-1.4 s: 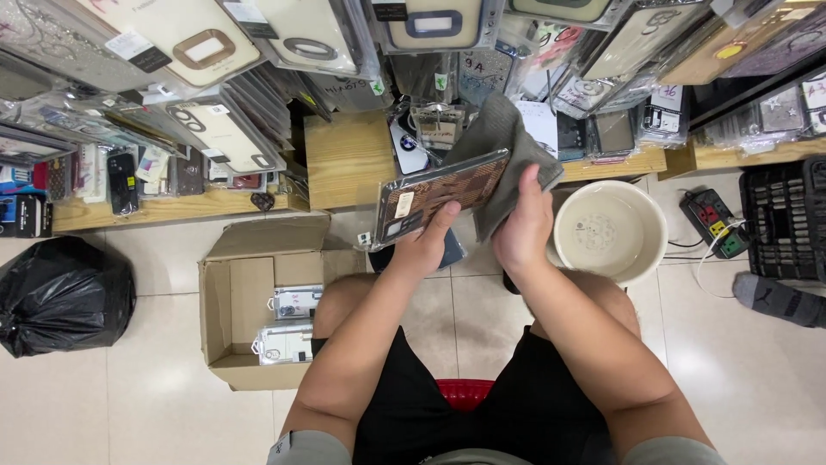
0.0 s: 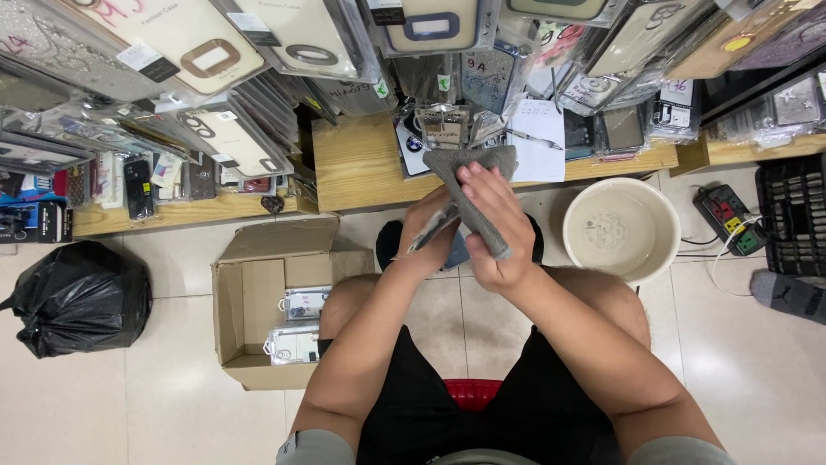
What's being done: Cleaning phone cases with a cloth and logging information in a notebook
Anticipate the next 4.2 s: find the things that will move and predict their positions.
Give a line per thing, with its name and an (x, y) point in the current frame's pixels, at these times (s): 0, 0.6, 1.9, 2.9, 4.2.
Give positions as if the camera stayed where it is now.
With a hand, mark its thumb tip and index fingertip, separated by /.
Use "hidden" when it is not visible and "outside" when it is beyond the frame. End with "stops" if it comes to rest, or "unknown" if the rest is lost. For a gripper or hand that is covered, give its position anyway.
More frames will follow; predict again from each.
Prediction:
brown patterned phone case in plastic wrap: (436, 222) (441, 202) (435, 187) (426, 176) hidden
gray cleaning cloth: (472, 191) (524, 154) (508, 166) (489, 161) (466, 169)
left hand: (461, 202)/(472, 184) (452, 200)/(458, 174) (442, 191)/(450, 182) (438, 189)/(437, 174) (416, 183)/(462, 171)
right hand: (468, 240)/(463, 185) (537, 145)/(516, 140) (517, 181)/(505, 142) (494, 165)/(484, 140) (436, 236)/(419, 179)

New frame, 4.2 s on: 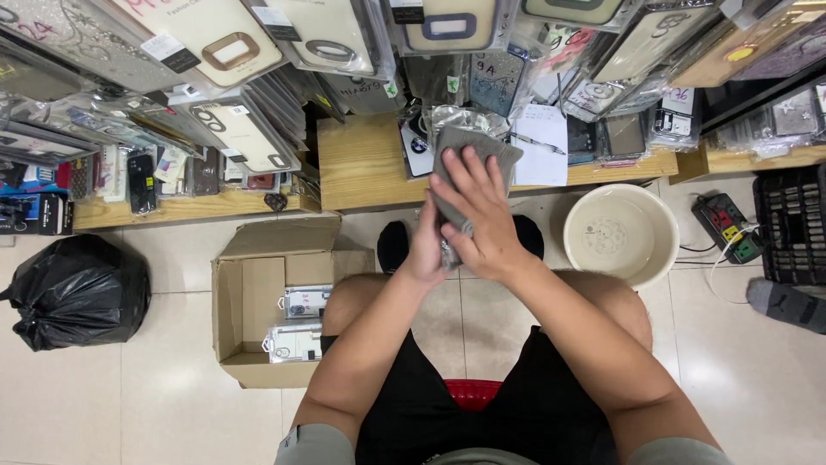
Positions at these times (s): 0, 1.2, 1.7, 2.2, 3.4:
brown patterned phone case in plastic wrap: hidden hidden (443, 190) (415, 182) (413, 146)
gray cleaning cloth: (475, 168) (479, 160) (521, 160) (453, 204) (480, 198)
left hand: (424, 181)/(469, 171) (438, 192)/(472, 169) (427, 192)/(427, 149) (407, 180)/(406, 150) (400, 158)/(392, 133)
right hand: (444, 233)/(428, 177) (451, 208)/(447, 156) (553, 156)/(534, 162) (453, 242)/(440, 194) (469, 188)/(469, 189)

